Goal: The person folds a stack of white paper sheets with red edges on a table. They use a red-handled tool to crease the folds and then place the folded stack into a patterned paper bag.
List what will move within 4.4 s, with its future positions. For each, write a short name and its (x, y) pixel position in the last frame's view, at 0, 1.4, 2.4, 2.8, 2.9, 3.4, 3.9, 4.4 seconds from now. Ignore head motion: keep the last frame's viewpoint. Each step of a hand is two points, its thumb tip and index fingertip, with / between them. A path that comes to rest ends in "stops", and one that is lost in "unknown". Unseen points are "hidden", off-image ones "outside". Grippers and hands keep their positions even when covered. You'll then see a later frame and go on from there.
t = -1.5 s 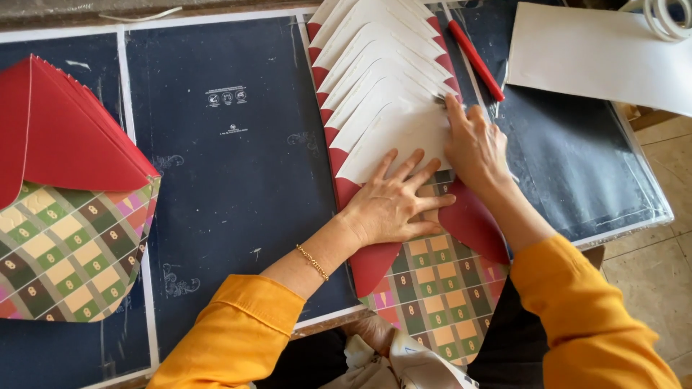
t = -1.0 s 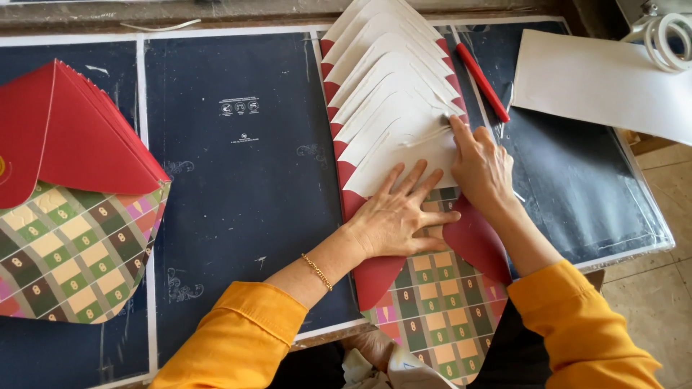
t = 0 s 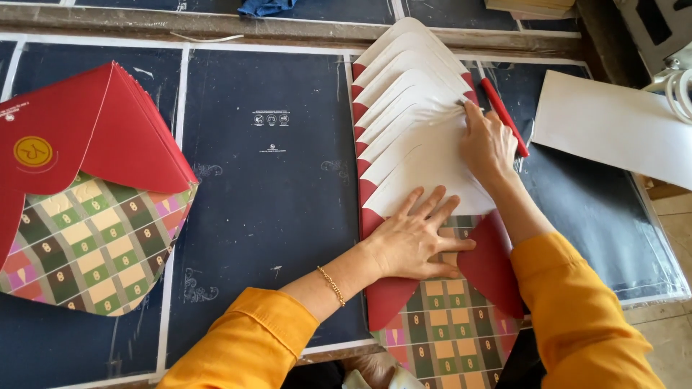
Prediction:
small metal blade: (461, 104) (463, 74) (395, 187) (402, 146) (389, 165) (379, 130) (369, 98) (368, 101)
bunch of white tape backing strips: (439, 113) (444, 64) (408, 209) (407, 170) (398, 190) (441, 102) (362, 123) (360, 118)
right hand: (468, 122)/(463, 106) (485, 86)/(472, 81) (424, 195)/(402, 182) (427, 161)/(404, 145) (415, 171)/(393, 155) (463, 103)/(430, 82) (396, 105)/(376, 93) (387, 115)/(370, 99)

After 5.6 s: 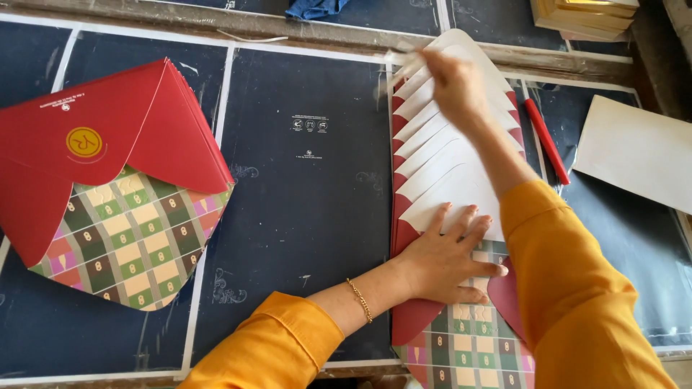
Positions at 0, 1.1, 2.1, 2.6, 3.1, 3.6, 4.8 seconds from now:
small metal blade: hidden (406, 75) (461, 121) outside outside outside (623, 245)
bunch of white tape backing strips: (398, 69) (391, 88) (432, 121) outside outside hidden hidden
left hand: (490, 300)/(499, 272) (489, 298)/(504, 267) (493, 305)/(507, 273) (499, 290)/(511, 269) (495, 291)/(521, 279) (490, 289)/(513, 273) (515, 300)/(511, 244)
right hand: (433, 64)/(420, 51) (422, 83)/(413, 70) (466, 129)/(459, 118) outside outside outside (503, 163)/(524, 151)

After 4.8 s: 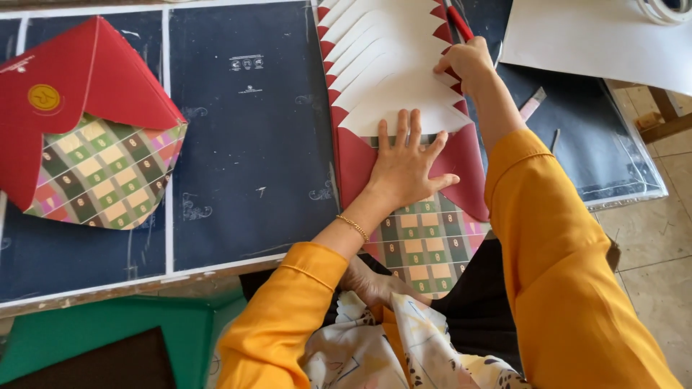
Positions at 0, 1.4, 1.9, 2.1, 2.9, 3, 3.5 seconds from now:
fanned stack of red envelopes with white flaps: (402, 124) (456, 178) (461, 167) (462, 167) (467, 164) (464, 159) (463, 159)
left hand: (456, 180)/(445, 133) (404, 232)/(381, 161) (405, 238)/(376, 157) (404, 237)/(383, 161) (469, 176)/(456, 175) (470, 173)/(456, 173) (483, 180)/(458, 174)
right hand: (436, 70)/(454, 55) (511, 153)/(516, 162) (390, 186)/(397, 143) (379, 147)/(395, 108) (437, 221)/(434, 199) (485, 189)/(475, 182) (538, 122)/(534, 133)

